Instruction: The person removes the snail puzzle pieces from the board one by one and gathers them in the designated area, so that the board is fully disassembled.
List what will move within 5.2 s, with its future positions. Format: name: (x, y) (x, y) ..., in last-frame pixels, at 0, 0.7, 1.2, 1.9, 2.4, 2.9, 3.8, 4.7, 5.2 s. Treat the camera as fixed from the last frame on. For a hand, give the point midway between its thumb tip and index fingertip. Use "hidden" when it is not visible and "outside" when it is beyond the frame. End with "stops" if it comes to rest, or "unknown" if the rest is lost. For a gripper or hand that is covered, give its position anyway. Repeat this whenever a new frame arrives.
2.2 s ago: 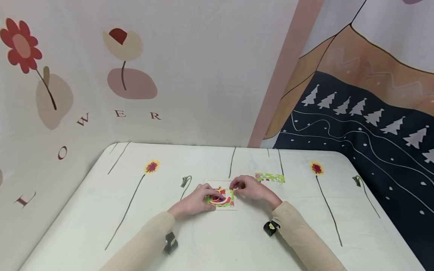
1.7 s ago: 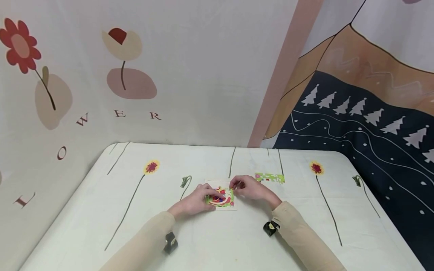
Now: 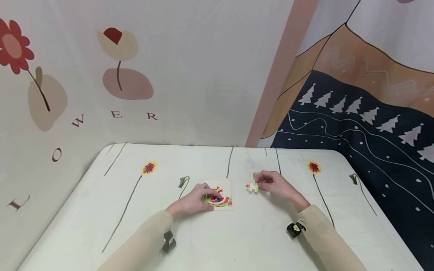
white and green puzzle piece with a red tab: (252, 187) (268, 187) (278, 187) (284, 185) (283, 188) stops
right hand: (252, 184) (267, 183) (275, 183) (282, 182) (280, 184) (278, 184) (277, 183) (247, 184) (231, 181)

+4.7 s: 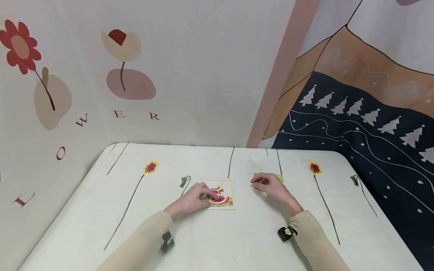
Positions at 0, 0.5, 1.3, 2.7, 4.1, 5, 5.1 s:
red, yellow and purple center puzzle piece: (219, 193) (219, 193) (219, 193) (219, 193) (230, 189) (254, 188) (259, 185)
right hand: (247, 184) (232, 181) (211, 186) (213, 188) (227, 184) (250, 181) (254, 180)

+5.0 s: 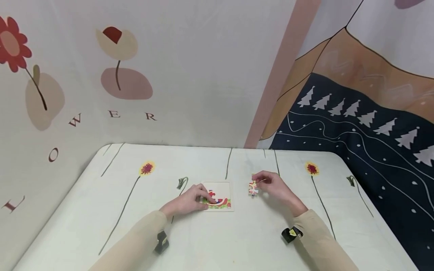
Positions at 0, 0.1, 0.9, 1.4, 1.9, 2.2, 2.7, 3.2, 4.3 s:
red, yellow and purple center puzzle piece: (253, 189) (257, 187) (267, 186) (269, 187) (269, 187) (268, 187) (269, 188) (268, 188) hidden
left hand: (205, 206) (205, 206) (205, 206) (206, 206) (206, 206) (206, 206) (206, 206) (206, 206) (197, 203)
right hand: (249, 182) (253, 181) (263, 180) (265, 181) (264, 182) (263, 183) (262, 183) (263, 183) (237, 182)

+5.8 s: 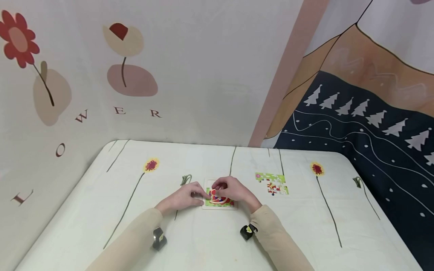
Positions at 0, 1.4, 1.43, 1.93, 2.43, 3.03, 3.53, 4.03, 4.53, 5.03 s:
green-edged puzzle piece with a red patch: (212, 193) (213, 191) (213, 191) (219, 189) (227, 189) (239, 187) (250, 185) (259, 184) stops
right hand: (208, 192) (208, 188) (208, 188) (214, 186) (224, 185) (235, 183) (246, 181) (255, 181) (258, 182) (258, 183)

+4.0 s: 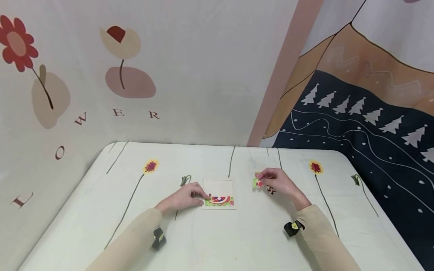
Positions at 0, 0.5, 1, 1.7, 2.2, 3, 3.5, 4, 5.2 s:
left hand: (200, 202) (200, 202) (200, 202) (200, 202) (201, 202) (210, 196) (212, 199) stops
right hand: (254, 180) (257, 182) (257, 183) (257, 183) (256, 182) (243, 187) (234, 190) (228, 194) (225, 195)

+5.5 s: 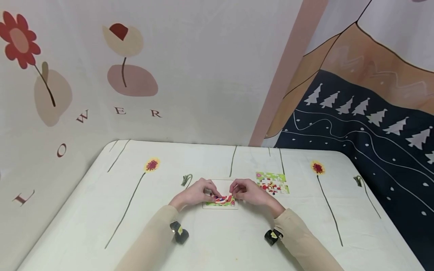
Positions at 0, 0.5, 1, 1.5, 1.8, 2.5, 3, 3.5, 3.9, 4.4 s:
green corner puzzle piece with red snail body: (231, 200) (233, 199) (240, 198) (249, 198) (255, 197) (268, 197) (280, 196) (288, 198) stops
right hand: (227, 195) (230, 194) (237, 192) (245, 192) (251, 192) (265, 192) (276, 191) (283, 192) stops

